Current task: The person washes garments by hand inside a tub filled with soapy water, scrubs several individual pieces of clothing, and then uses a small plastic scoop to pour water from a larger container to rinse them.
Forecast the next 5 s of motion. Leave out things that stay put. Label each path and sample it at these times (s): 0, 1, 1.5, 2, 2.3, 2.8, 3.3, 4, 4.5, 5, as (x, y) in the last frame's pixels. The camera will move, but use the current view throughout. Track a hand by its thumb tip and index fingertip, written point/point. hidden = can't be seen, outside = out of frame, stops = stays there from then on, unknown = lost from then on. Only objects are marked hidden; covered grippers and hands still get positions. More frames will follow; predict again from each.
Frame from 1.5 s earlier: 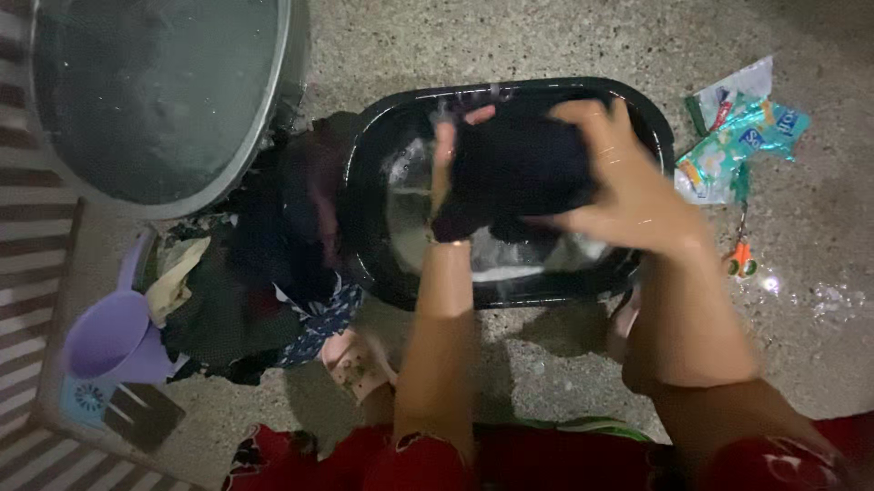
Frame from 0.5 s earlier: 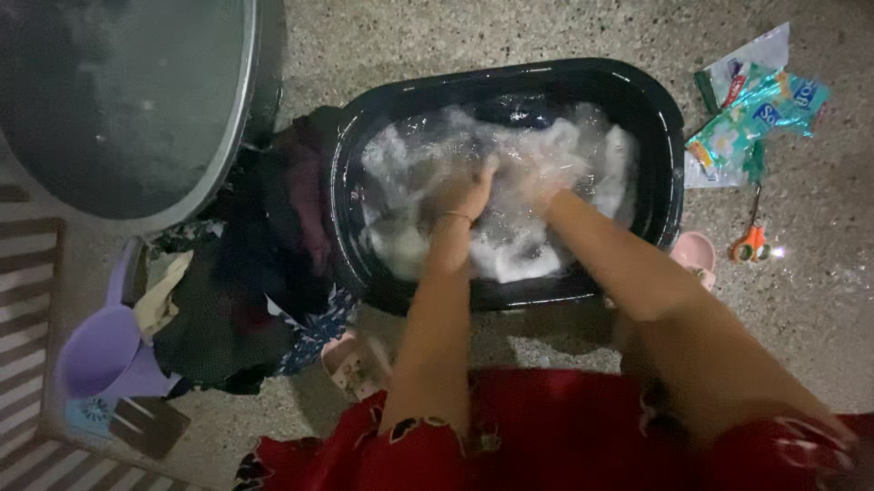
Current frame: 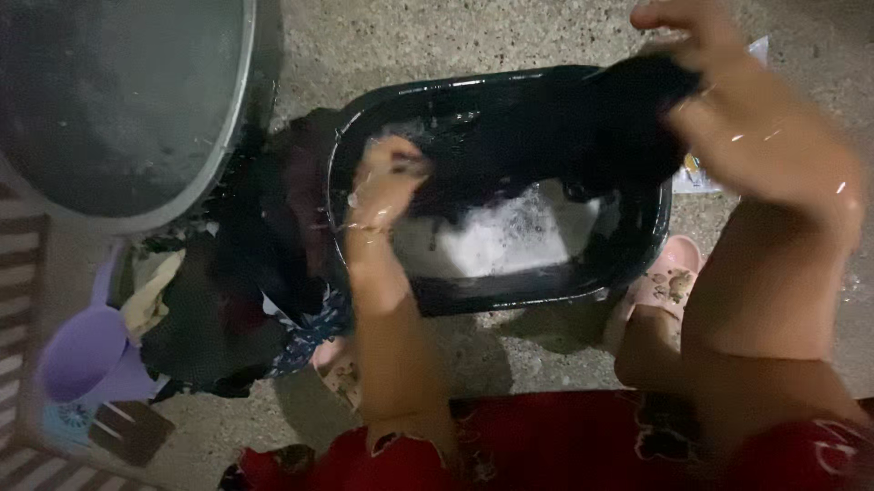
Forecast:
dark navy garment: (539, 136) (441, 185) (478, 156) (524, 180) (513, 173) (485, 182) (510, 174) (504, 186) (506, 192) (491, 196)
left hand: (420, 174)/(411, 160) (410, 174)/(407, 148) (394, 168)/(373, 151) (467, 168)/(452, 172) (448, 168)/(456, 162) (436, 139)/(417, 146) (449, 162)/(449, 180) (451, 172)/(425, 173) (451, 163)/(461, 177) (429, 147)/(402, 151)
right hand: (648, 117)/(633, 85) (474, 181)/(451, 123) (560, 111)/(550, 86) (478, 178)/(477, 157) (447, 212)/(444, 192) (466, 160)/(477, 147) (438, 227)/(436, 209) (460, 178)/(472, 163) (436, 173)/(445, 159) (461, 185)/(468, 169)

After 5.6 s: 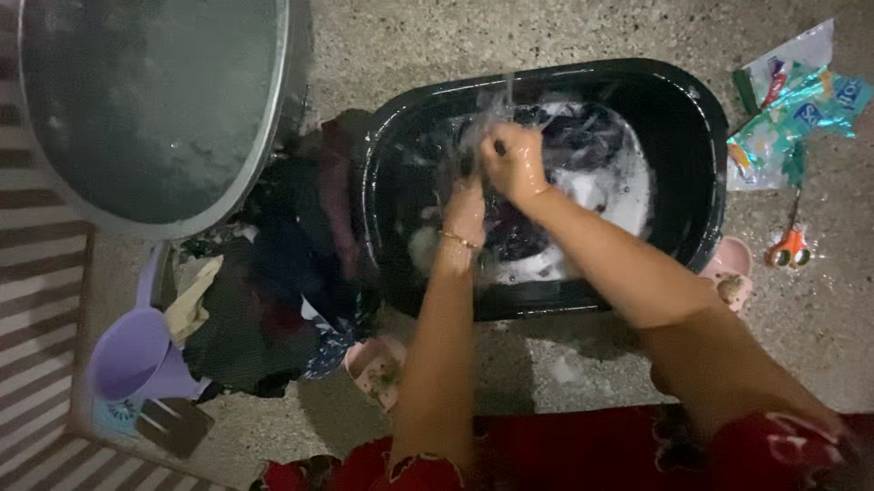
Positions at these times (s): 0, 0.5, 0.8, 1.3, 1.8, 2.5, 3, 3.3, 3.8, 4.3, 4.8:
dark navy garment: (526, 198) (524, 187) (532, 182) (524, 184) (526, 189) (516, 198) (529, 176) (530, 160) (490, 174) (562, 150) (548, 170)
left hand: (488, 176)/(478, 164) (449, 141)/(416, 148) (479, 181)/(464, 180) (490, 166)/(486, 170) (482, 185)/(467, 181) (487, 160)/(482, 184) (487, 174)/(476, 185) (506, 177)/(490, 187) (455, 133)/(438, 117) (485, 175)/(481, 147) (501, 207)/(482, 180)
right hand: (463, 162)/(469, 155) (495, 196)/(502, 182) (469, 189)/(493, 182) (471, 140)/(485, 144) (483, 191)/(495, 167) (499, 133)/(503, 130) (470, 204)/(473, 195) (476, 154)/(486, 149) (507, 161)/(490, 131) (670, 153)/(662, 97) (619, 155)/(581, 126)

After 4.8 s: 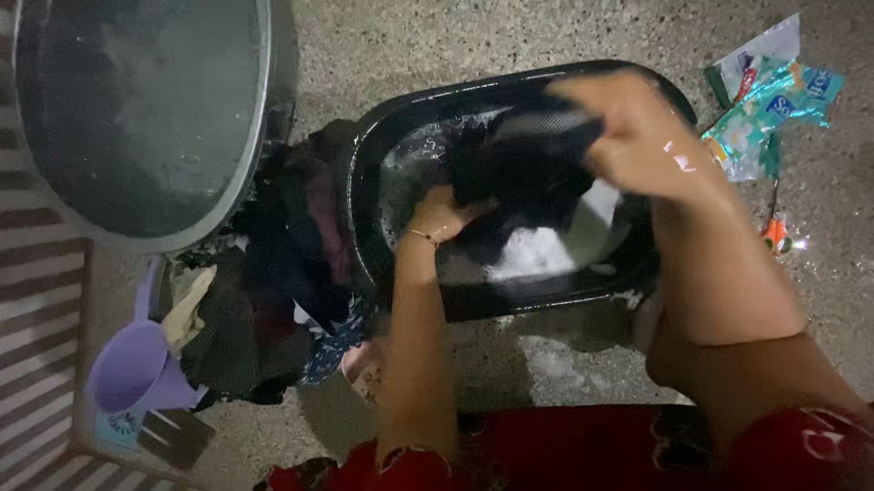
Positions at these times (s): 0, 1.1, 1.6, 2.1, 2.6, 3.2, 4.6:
dark navy garment: (526, 170) (500, 174) (470, 175) (503, 184) (501, 185) (520, 166) (504, 176)
left hand: (485, 209)/(466, 184) (473, 210)/(470, 211) (412, 163)/(399, 178) (441, 182)/(445, 184) (466, 173)/(461, 190) (465, 179)/(469, 188) (473, 168)/(479, 196)
right hand: (585, 152)/(550, 127) (521, 101)/(515, 113) (469, 178)/(458, 157) (472, 182)/(471, 156) (467, 123)/(480, 139) (449, 197)/(452, 191) (472, 131)/(483, 139)

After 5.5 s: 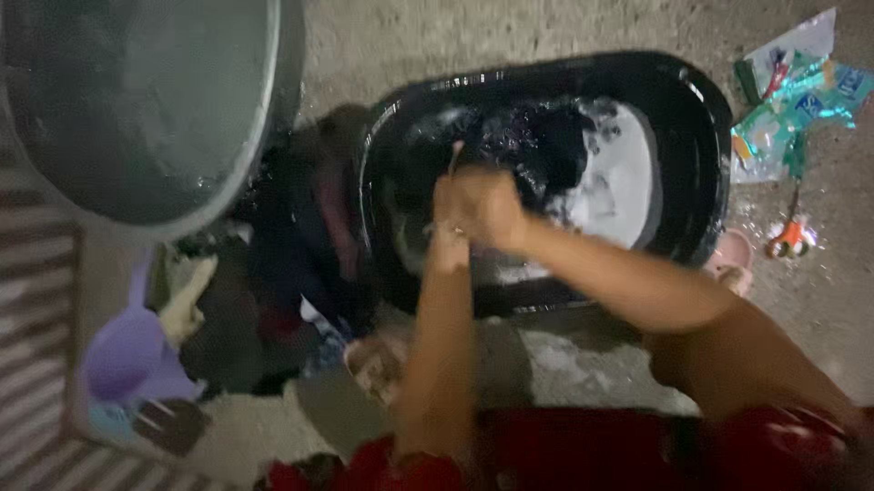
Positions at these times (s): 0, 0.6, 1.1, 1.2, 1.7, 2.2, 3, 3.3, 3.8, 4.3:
dark navy garment: (526, 157) (530, 150) (509, 167) (497, 164) (482, 166) (516, 154) (468, 168) (513, 143) (549, 136) (524, 159)
left hand: (490, 176)/(494, 193) (462, 155)/(473, 179) (480, 161)/(473, 186) (463, 161)/(446, 189) (564, 226)/(528, 199) (485, 149)/(473, 165) (433, 132)/(416, 122) (480, 185)/(427, 149) (464, 125)/(465, 139) (492, 144)/(455, 128)
right hand: (458, 160)/(471, 162) (476, 192)/(481, 184) (468, 146)/(489, 145) (492, 112)/(521, 114) (540, 177)/(534, 149) (585, 122)/(600, 68) (498, 165)/(522, 159) (570, 72)/(567, 102) (624, 85)/(653, 41) (604, 198)/(573, 142)

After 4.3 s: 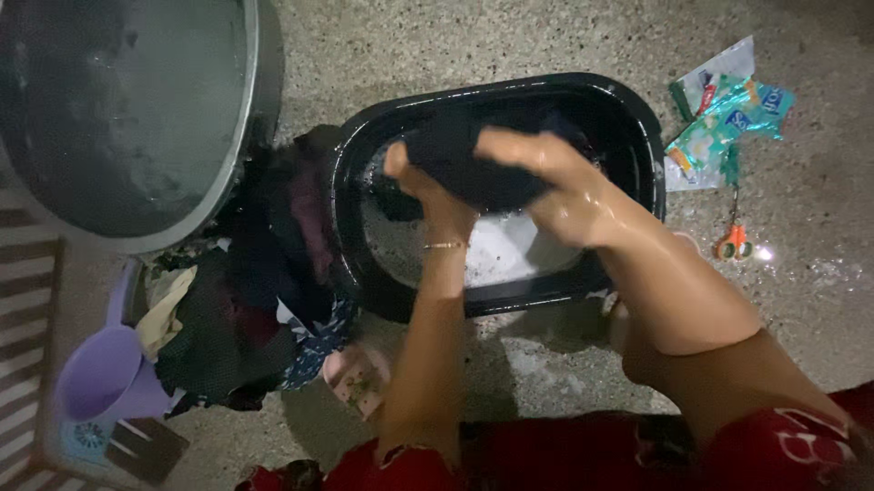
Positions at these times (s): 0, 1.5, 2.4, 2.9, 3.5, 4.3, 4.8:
dark navy garment: (471, 164) (484, 167) (492, 184) (495, 174) (490, 181) (496, 187) (486, 169)
left hand: (447, 154)/(412, 141) (417, 160)/(416, 159) (499, 170)/(524, 182) (481, 152)/(526, 143) (466, 143)/(495, 152) (407, 176)/(449, 159) (449, 142)/(447, 138)
right hand: (536, 191)/(503, 143) (564, 144)/(524, 128) (523, 219)/(525, 211) (502, 149)/(514, 118) (482, 185)/(479, 158) (509, 188)/(497, 158) (464, 161)/(485, 123)

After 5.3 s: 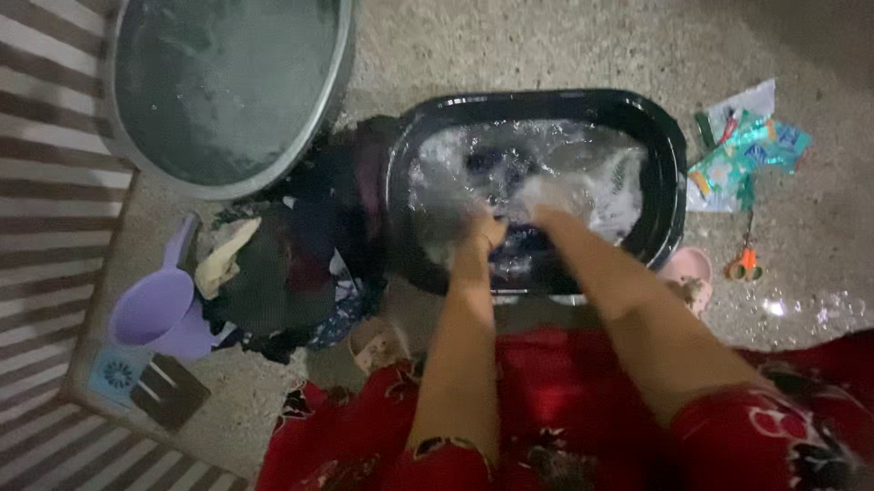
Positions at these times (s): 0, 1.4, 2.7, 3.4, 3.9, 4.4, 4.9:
dark navy garment: (508, 198) (472, 98) (287, 233) stops
black oval plastic tub: (534, 191) (534, 191) (604, 121) (605, 58) (586, 52) (547, 62) (522, 85)
left hand: (504, 218)/(484, 196) (517, 136)/(452, 117) (416, 168)/(367, 173) (432, 165)/(388, 170) (465, 149)/(423, 144) (448, 159)/(408, 157) (499, 141)/(456, 122)
right hand: (520, 210)/(524, 188) (474, 94)/(455, 96) (753, 61)/(773, 71) outside (487, 23)/(542, 6) (683, 49)/(706, 23) (681, 102)/(690, 76)

